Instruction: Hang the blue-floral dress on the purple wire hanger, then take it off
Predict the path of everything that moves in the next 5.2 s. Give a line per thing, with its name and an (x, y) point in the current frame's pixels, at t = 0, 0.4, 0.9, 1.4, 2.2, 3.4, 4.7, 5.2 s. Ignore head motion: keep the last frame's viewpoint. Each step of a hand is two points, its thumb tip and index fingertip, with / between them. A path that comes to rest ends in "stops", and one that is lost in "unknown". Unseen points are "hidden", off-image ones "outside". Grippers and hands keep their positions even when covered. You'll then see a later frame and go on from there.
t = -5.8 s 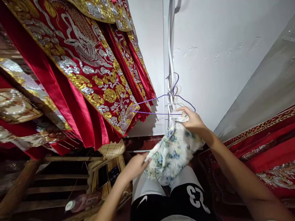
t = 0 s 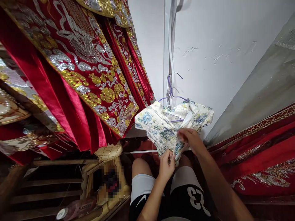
blue-floral white dress: (170, 130) (171, 130) (171, 133) (174, 130) (177, 139) (162, 148) (178, 138) (171, 136)
purple wire hanger: (171, 106) (171, 106) (171, 106) (171, 106) (171, 106) (171, 106) (177, 103) (168, 103)
left hand: (175, 155)/(175, 160) (172, 148)/(176, 145) (166, 109)/(168, 111) (143, 130)/(145, 132) (177, 152)/(179, 157) (140, 142)/(139, 141) (154, 110)/(154, 113) unknown
right hand: (178, 129)/(177, 135) (175, 116)/(174, 122) (174, 119)/(175, 126) (177, 145)/(178, 153) unknown

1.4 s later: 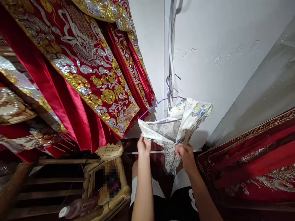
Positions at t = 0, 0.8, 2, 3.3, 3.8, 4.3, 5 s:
blue-floral white dress: (174, 131) (176, 140) (162, 149) (178, 138) (171, 136) (165, 134) (169, 151)
purple wire hanger: (170, 108) (170, 108) (170, 108) (178, 103) (168, 104) (168, 104) (142, 130)
left hand: (144, 130)/(145, 132) (176, 153)/(178, 157) (140, 142)/(139, 141) (154, 110)/(153, 114) unknown

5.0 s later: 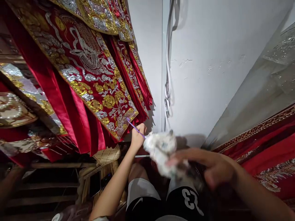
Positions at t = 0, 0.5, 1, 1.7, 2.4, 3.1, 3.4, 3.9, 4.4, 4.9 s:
blue-floral white dress: (165, 153) (136, 178) (165, 133) (162, 137) (168, 132) (168, 132) (174, 134) (174, 134) (165, 129) (168, 133)
purple wire hanger: (141, 134) (146, 151) (178, 105) (168, 109) stops
left hand: (146, 123)/(145, 134) (153, 117)/(164, 130) (142, 134)/(150, 132) (163, 154)/(161, 147) (166, 156)/(165, 153) (173, 155)/(173, 158) (173, 129)/(174, 124) (173, 116)/(174, 116) (133, 111)/(133, 115) (131, 117)/(132, 118)
right hand: (203, 192)/(168, 164) (175, 150)/(168, 132) (192, 122)/(198, 105) (176, 150)/(175, 158) (166, 153)/(167, 159) (176, 113)/(173, 117) (177, 118)/(174, 121) (176, 119)/(176, 122) (174, 132)/(179, 140) (174, 141)/(176, 148)

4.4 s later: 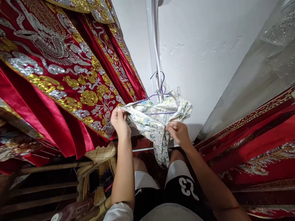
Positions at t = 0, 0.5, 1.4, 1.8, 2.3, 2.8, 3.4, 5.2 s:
blue-floral white dress: (158, 125) (161, 127) (166, 150) (161, 146) (163, 171) (153, 149) (163, 136) (173, 133)
left hand: (121, 107)/(123, 111) (121, 114)/(122, 115) (164, 139)/(165, 141) (165, 151)/(170, 150) (158, 168)/(150, 174) (138, 139)/(137, 139) (140, 119)/(142, 120) (136, 113)/(137, 115)
right hand: (167, 127)/(172, 134) (168, 136)/(170, 142) (172, 137)/(165, 145) (162, 127)/(161, 138) (166, 159)/(168, 162) (171, 116)/(166, 107) (184, 123)/(178, 121) (213, 111)/(191, 107)

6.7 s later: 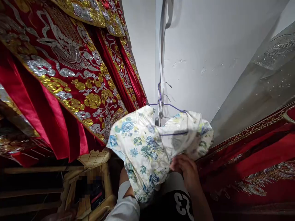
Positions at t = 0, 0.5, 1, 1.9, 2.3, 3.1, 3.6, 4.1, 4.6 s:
blue-floral white dress: (154, 147) (152, 140) (153, 141) (160, 134) (159, 134) (154, 133) (168, 137) (171, 148) (165, 177)
right hand: (179, 159)/(174, 160) (161, 151)/(162, 155) (164, 153)/(165, 158) (158, 155)/(161, 162) (164, 113)/(165, 118) (162, 132)/(165, 137) (169, 156)/(174, 164) (170, 137)/(161, 148) (161, 175)/(163, 169)

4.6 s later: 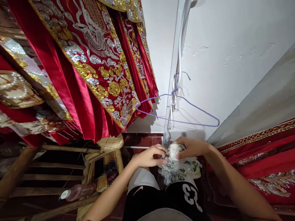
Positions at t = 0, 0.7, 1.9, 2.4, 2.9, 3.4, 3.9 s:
blue-floral white dress: (179, 165) (162, 152) (159, 139) (175, 136) (179, 134) (178, 129) (135, 161)
purple wire hanger: (176, 109) (176, 109) (184, 108) (176, 103) (174, 101) (167, 95) (142, 138)
left hand: (170, 166)/(165, 165) (143, 150)/(142, 143) (154, 105)/(156, 103) (152, 101)/(150, 103) (154, 102)/(156, 102) (149, 99)/(149, 104) (157, 106)/(165, 115)
right hand: (176, 162)/(177, 158) (182, 124)/(176, 121) (183, 130)/(178, 125) (210, 118)/(208, 117) (195, 117)/(192, 113) (230, 97)/(208, 93) (170, 146)/(169, 123)

